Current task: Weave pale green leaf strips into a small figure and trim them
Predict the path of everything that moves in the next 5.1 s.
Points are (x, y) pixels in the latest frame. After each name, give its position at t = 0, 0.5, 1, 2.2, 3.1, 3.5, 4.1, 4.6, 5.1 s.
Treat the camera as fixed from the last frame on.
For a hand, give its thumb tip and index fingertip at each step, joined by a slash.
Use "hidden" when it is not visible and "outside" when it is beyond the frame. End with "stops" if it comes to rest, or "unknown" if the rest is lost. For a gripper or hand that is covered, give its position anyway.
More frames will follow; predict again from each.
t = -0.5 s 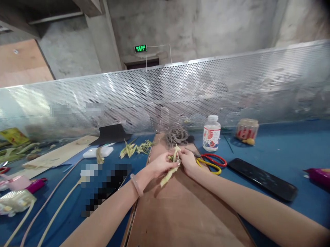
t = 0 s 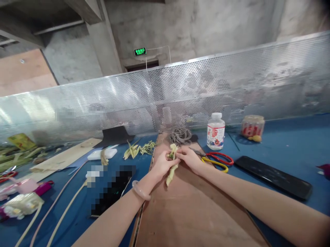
small woven green leaf figure: (173, 152) (178, 150) (179, 152) (173, 159) (171, 161) (172, 161) stops
long pale yellow-green husk strip: (171, 174) (169, 172) (170, 174) (114, 164) stops
left hand: (181, 161)/(175, 154) (184, 159)/(183, 156) (182, 161)/(179, 153) (173, 157)/(169, 152) (167, 156)/(169, 155) (171, 153)/(172, 154) (171, 153)/(172, 155) stops

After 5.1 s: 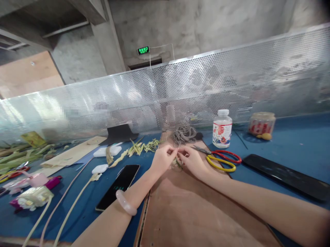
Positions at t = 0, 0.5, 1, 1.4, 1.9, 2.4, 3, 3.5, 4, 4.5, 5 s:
small woven green leaf figure: (178, 160) (177, 160) (177, 160) (176, 160) (175, 161) (175, 162) stops
left hand: (177, 150)/(176, 154) (176, 150)/(175, 154) (178, 152)/(176, 156) (174, 150)/(172, 155) (175, 151)/(171, 157) (176, 155)/(176, 159) (176, 161)/(175, 164) (173, 156)/(172, 159) (174, 156)/(173, 159) (173, 152)/(171, 158) (175, 157)/(174, 161)
right hand: (178, 153)/(176, 154) (178, 153)/(174, 153) (180, 154)/(174, 154) (178, 155)/(172, 152) (176, 157)/(175, 159) (177, 158)/(179, 161) (176, 163)/(179, 164) (175, 156)/(174, 162) (177, 159)/(174, 162) stops

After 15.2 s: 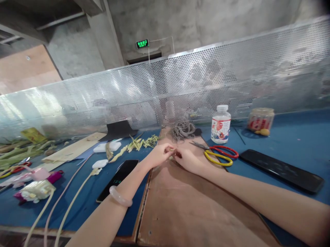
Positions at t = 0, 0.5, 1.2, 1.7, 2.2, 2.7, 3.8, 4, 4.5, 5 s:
left hand: (176, 151)/(175, 150) (174, 151)/(174, 147) (170, 146)/(171, 149) (171, 145)/(176, 149) (172, 146)/(175, 148) (173, 147)/(177, 149) (175, 150)/(179, 150) (174, 152)/(178, 152) (174, 154)/(178, 154) (175, 149)/(179, 154)
right hand: (176, 156)/(173, 157) (175, 154)/(174, 155) (176, 152)/(172, 153) (176, 148)/(172, 148) (176, 148)/(171, 147) (176, 149)/(171, 147) (176, 148)/(173, 149) (175, 148)/(173, 150) (175, 149)/(175, 151) (177, 150)/(176, 152)

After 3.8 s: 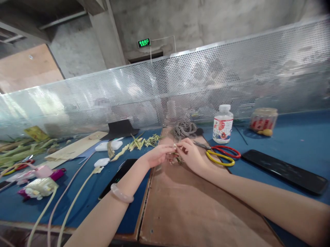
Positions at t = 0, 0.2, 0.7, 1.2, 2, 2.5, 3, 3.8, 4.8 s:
left hand: (176, 149)/(180, 150) (176, 151)/(180, 151) (175, 154)/(180, 153) (177, 148)/(180, 154) (175, 148)/(179, 152) (175, 146)/(178, 151) (175, 146)/(178, 151) (176, 148)/(179, 153) (177, 149)/(178, 156)

